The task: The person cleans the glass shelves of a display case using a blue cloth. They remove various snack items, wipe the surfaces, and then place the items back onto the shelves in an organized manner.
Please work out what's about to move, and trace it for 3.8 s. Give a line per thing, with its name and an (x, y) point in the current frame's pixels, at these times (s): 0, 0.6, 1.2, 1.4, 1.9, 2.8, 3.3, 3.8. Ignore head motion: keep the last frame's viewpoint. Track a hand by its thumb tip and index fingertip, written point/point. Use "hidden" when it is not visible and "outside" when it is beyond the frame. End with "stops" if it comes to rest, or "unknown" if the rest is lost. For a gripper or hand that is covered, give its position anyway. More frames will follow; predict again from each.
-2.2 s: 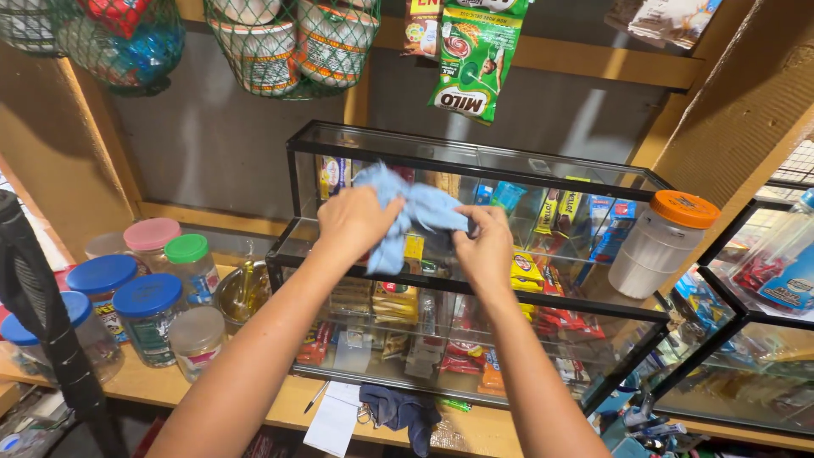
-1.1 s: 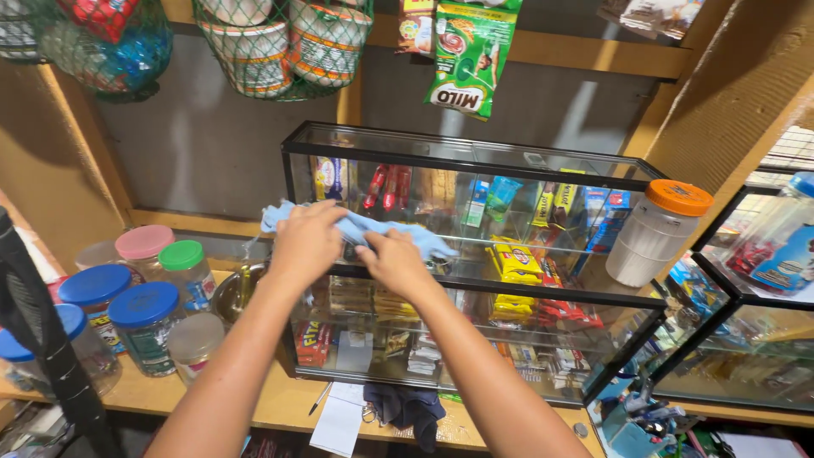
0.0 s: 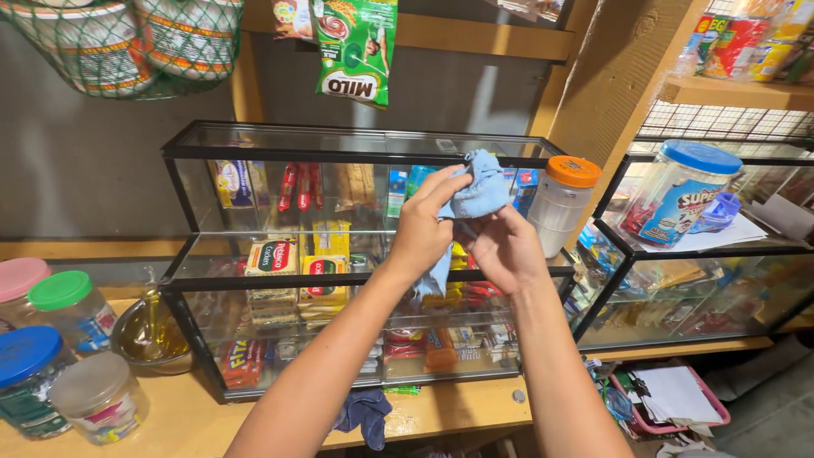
light blue cloth: (468, 204) (474, 240) (525, 252) (466, 243) (206, 249) (353, 343) (426, 332) (507, 344)
clear jar with orange lid: (558, 206) (583, 202) (629, 201) (587, 201) (560, 207) stops
left hand: (447, 218)/(471, 176) (507, 254)/(503, 243) (565, 259)/(567, 246) (491, 255)/(493, 239) (239, 243)/(234, 226) (383, 359)/(380, 339) (444, 347)/(449, 326) (505, 368)/(529, 340)
right hand: (497, 202)/(480, 186) (553, 212)/(616, 191) (592, 211)/(668, 192) (556, 216)/(625, 194) (545, 217)/(616, 207) (429, 352)/(431, 339) (459, 362)/(464, 352) (522, 378)/(533, 373)

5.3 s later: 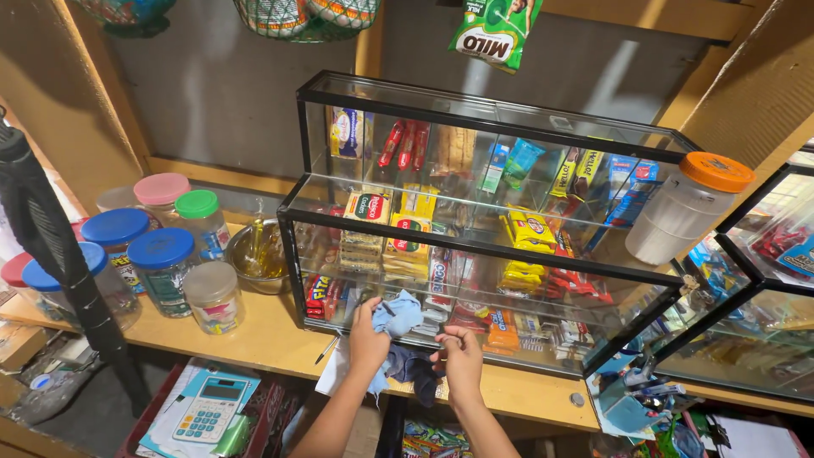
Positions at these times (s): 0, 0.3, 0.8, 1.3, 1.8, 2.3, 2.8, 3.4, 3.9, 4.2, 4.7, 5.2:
light blue cloth: (394, 318) (359, 314) (391, 329) (460, 352) (427, 343) (383, 365) (417, 417) (454, 444) (443, 423) (420, 434) (276, 370) (313, 385)
dark navy rag: (412, 369) (412, 369) (412, 369) (412, 369) (412, 369) (414, 366) (412, 361) (457, 373) (462, 378) (437, 383) (301, 326) (279, 329)
white paper pad: (334, 370) (334, 370) (334, 370) (334, 370) (334, 370) (334, 370) (334, 370) (334, 370) (334, 370) (334, 370) (334, 370) (349, 362)
ballpoint pen: (327, 349) (327, 349) (327, 349) (327, 349) (327, 349) (327, 349) (327, 349) (327, 349) (327, 349) (327, 349) (327, 349) (343, 348)
green lighter: (462, 361) (462, 361) (462, 361) (462, 361) (462, 361) (462, 361) (456, 361) (541, 383) (564, 389) stops
sliding glass door: (375, 282) (372, 285) (436, 296) (530, 311) (540, 312) stops
left hand: (381, 329)/(376, 299) (342, 319)/(317, 284) (370, 329)/(372, 294) (441, 345)/(450, 306) (415, 338)/(420, 314) (363, 363)/(369, 347) (415, 389)/(412, 363) (466, 422)/(472, 399) (450, 400)/(448, 366) (436, 398)/(426, 376) (298, 339)/(288, 317) (336, 360)/(335, 340)
right hand: (448, 339)/(447, 330) (447, 343)/(446, 336) (444, 348)/(444, 340) (471, 365)/(470, 361) (472, 371)/(472, 365) (429, 377)/(428, 370) (449, 381)/(457, 364) (526, 394)/(548, 390) (499, 375)/(506, 373) (449, 363)/(442, 375) (377, 358)/(373, 350) (352, 382)/(359, 359)

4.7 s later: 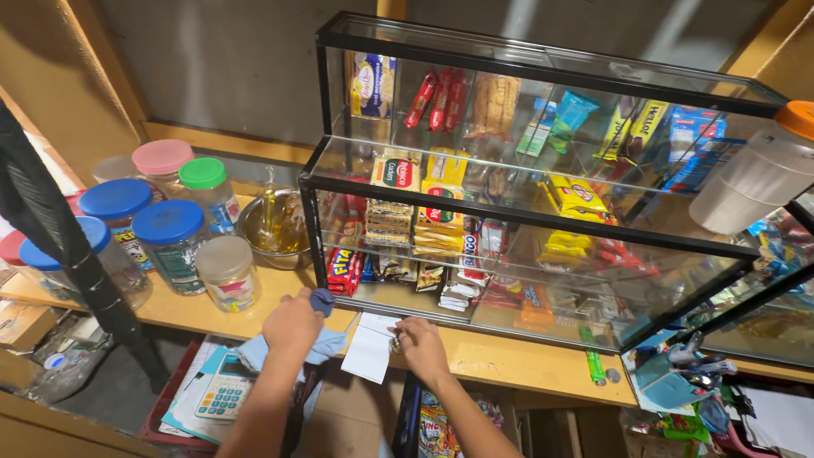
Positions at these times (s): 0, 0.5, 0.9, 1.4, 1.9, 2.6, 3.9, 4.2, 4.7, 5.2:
light blue cloth: (299, 350) (337, 363) (388, 378) (441, 389) (523, 412) (463, 389) (463, 334) (485, 322) (488, 319) (454, 366)
dark navy rag: (320, 302) (297, 305) stops
white paper pad: (370, 347) (374, 338) (435, 352) (505, 360) (565, 373) stops
ballpoint pen: (351, 322) (367, 322) (380, 322) (455, 334) (537, 349) hidden (529, 355) stops
bunch of keys: (397, 338) hidden hidden hidden hidden (594, 363) stops
Bingo cookie packs: (469, 244) (469, 244) (469, 244) (469, 244) (469, 244) (469, 244) (469, 244) (469, 244) (473, 246) (454, 297)
left hand: (321, 316)/(308, 294) (359, 337)/(357, 316) (393, 345)/(390, 328) (441, 349)/(443, 345) (523, 369)/(523, 362) (453, 343)/(451, 342) (463, 281)/(448, 278) (474, 267)/(457, 283) (475, 270)/(458, 276) (446, 312)/(443, 311)
right hand: (404, 335)/(400, 327) (379, 360)/(384, 336) (442, 372)/(447, 350) (515, 372)/(519, 351) (576, 381)/(577, 359) (505, 351)/(505, 331) (506, 325)/(496, 314) (532, 334)/(522, 323) (533, 335)/(522, 325) (501, 322)/(495, 314)

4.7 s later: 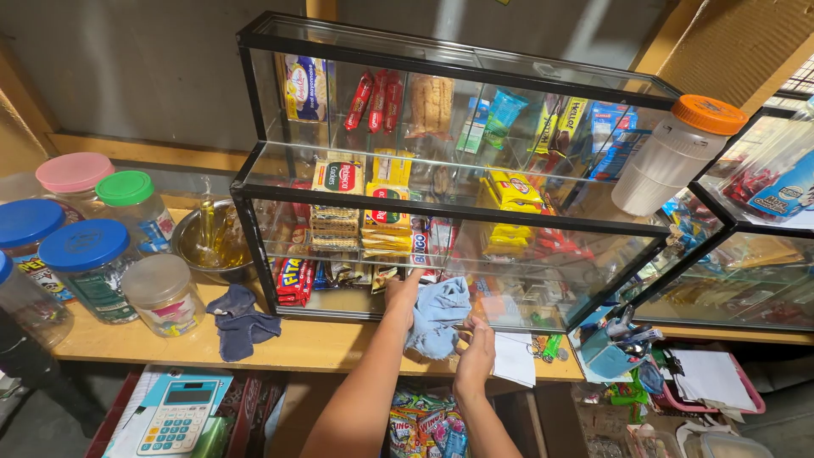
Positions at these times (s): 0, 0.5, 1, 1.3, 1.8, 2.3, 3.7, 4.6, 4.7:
light blue cloth: (439, 316) (408, 366) (398, 374) (362, 415) (413, 439) (403, 384) (328, 360) (239, 312) (240, 308)
Bingo cookie packs: (420, 244) (404, 297) (401, 302) (397, 333) (437, 360) (449, 340) (448, 339) (445, 328) (445, 328)
left hand: (423, 268)/(408, 276) (396, 313)/(395, 312) (397, 319)/(396, 317) (376, 355)/(382, 348) (422, 384)/(422, 379) (425, 350)/(413, 342) (351, 331)/(341, 318) (221, 286)/(210, 283) (235, 298)/(215, 286)
right hand: (481, 326)/(471, 318) (450, 317)/(445, 310) (408, 324)/(412, 311) (427, 330)/(440, 321) (444, 353)/(457, 341) (454, 357)/(484, 353) (437, 333)/(439, 325) (399, 312)/(397, 305) (400, 311)/(399, 304)

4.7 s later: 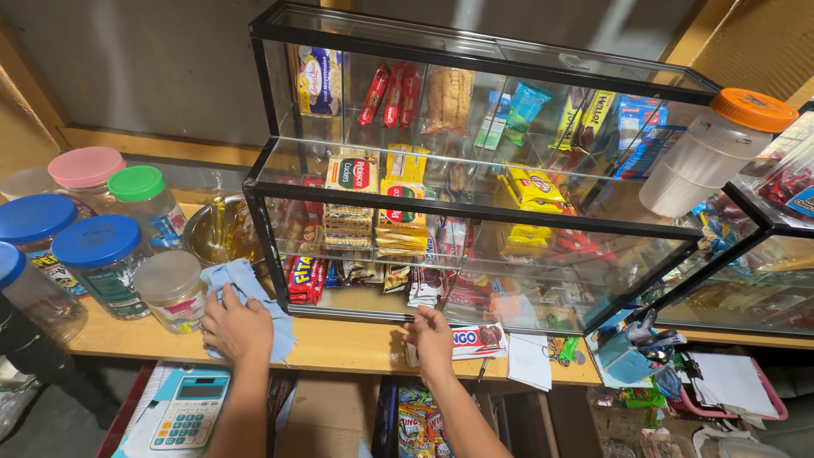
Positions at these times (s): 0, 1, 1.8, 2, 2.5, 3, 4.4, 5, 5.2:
stack of Bingo cookie packs: (427, 288) (426, 286) (429, 277) (431, 275) (422, 291) (400, 342) (479, 327) stops
left hand: (250, 300)/(229, 287) (427, 291)/(413, 297) (438, 271)/(420, 278) (435, 270)/(419, 271) (415, 286)/(409, 284) (367, 346)/(379, 335) (434, 305)/(421, 302) (422, 284)/(402, 263) (422, 280)/(406, 257)
right hand: (418, 316)/(417, 308) (447, 311)/(444, 301) (451, 323)/(452, 315) (453, 324)/(455, 317) (464, 326)/(464, 318) (479, 328)/(474, 318) (514, 324)/(542, 318) (454, 319)/(461, 301) (447, 318)/(452, 298)

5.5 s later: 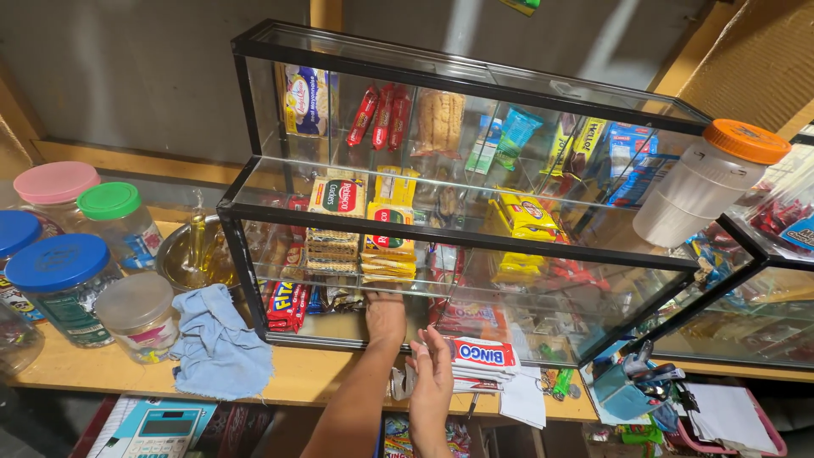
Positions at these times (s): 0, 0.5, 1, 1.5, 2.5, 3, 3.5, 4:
Hansel biscuit pack: (379, 305) (378, 319) (354, 347) (355, 369) (332, 371) (303, 377) (293, 367) (293, 367)
Hansel biscuit pack: hidden (388, 332) (367, 369) (364, 385) (354, 387) (337, 381) stops
left hand: (398, 310)/(394, 280) (385, 366)/(381, 315) (347, 410)/(349, 363) (343, 422)/(352, 385) (334, 416)/(324, 385) (313, 417)/(298, 384) (350, 318)/(333, 288) (363, 302)/(363, 292)
right hand: (424, 349)/(428, 328) (407, 377)/(410, 355) (372, 382)/(376, 371) (365, 401)/(366, 391) (367, 402)/(354, 396) (347, 402)/(349, 388) (355, 397)/(357, 389) (377, 373)/(377, 363)

